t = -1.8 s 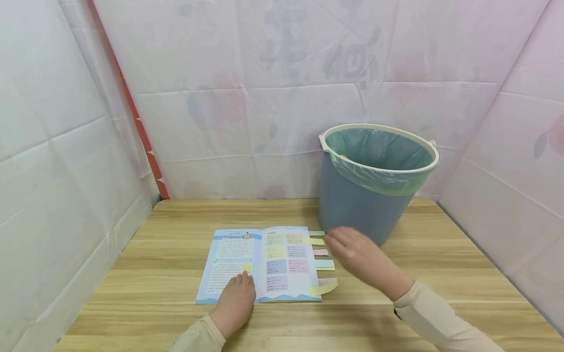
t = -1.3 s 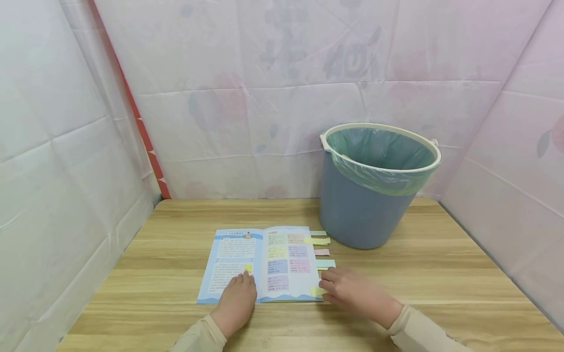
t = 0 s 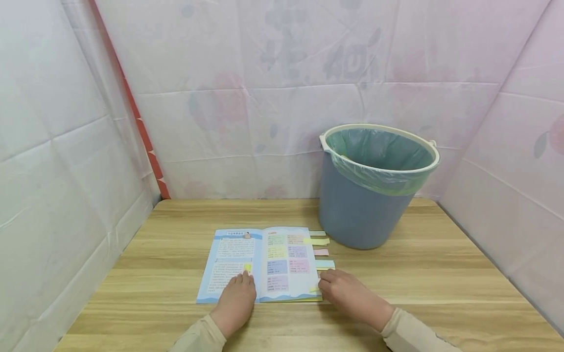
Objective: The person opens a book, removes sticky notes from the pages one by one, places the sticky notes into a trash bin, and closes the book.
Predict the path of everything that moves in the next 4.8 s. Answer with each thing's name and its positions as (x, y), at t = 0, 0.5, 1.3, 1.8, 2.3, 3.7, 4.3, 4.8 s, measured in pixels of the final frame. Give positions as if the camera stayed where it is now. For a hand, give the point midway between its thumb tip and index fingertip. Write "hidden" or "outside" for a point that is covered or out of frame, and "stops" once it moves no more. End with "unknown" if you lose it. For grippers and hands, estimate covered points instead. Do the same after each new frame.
yellow sticky strip: (316, 288) (318, 277) (348, 188) (381, 155) hidden hidden hidden hidden
right hand: (334, 296) (336, 280) (368, 194) (403, 158) (406, 159) (324, 247) (325, 242) (327, 234)

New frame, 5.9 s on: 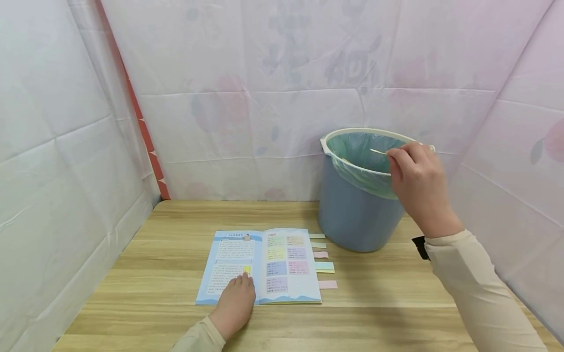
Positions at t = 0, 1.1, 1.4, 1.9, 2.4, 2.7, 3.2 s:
right hand: (403, 155) (350, 215) (325, 250) (325, 263) (321, 262) (320, 256) (318, 246)

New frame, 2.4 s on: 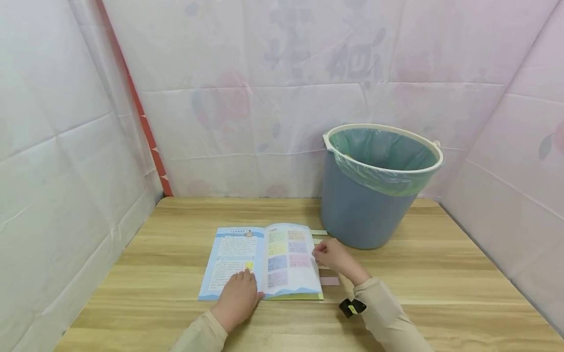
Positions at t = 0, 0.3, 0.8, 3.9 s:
right hand: (323, 259) (322, 254) (320, 243) (305, 247)

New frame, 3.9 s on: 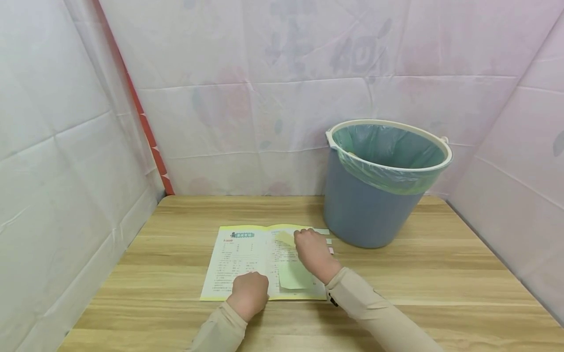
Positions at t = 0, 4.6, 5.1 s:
right hand: (308, 248) (297, 283) (297, 286)

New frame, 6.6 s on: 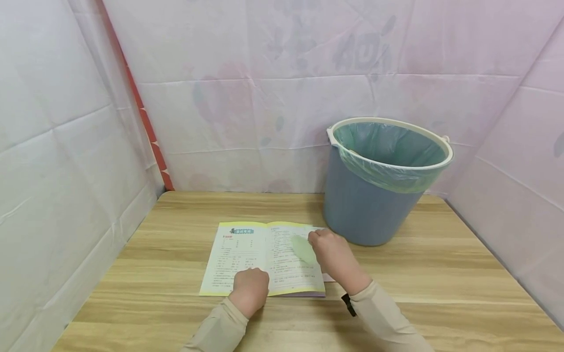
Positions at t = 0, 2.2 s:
green square sticky note: (303, 249) (390, 153)
right hand: (324, 249) (416, 146)

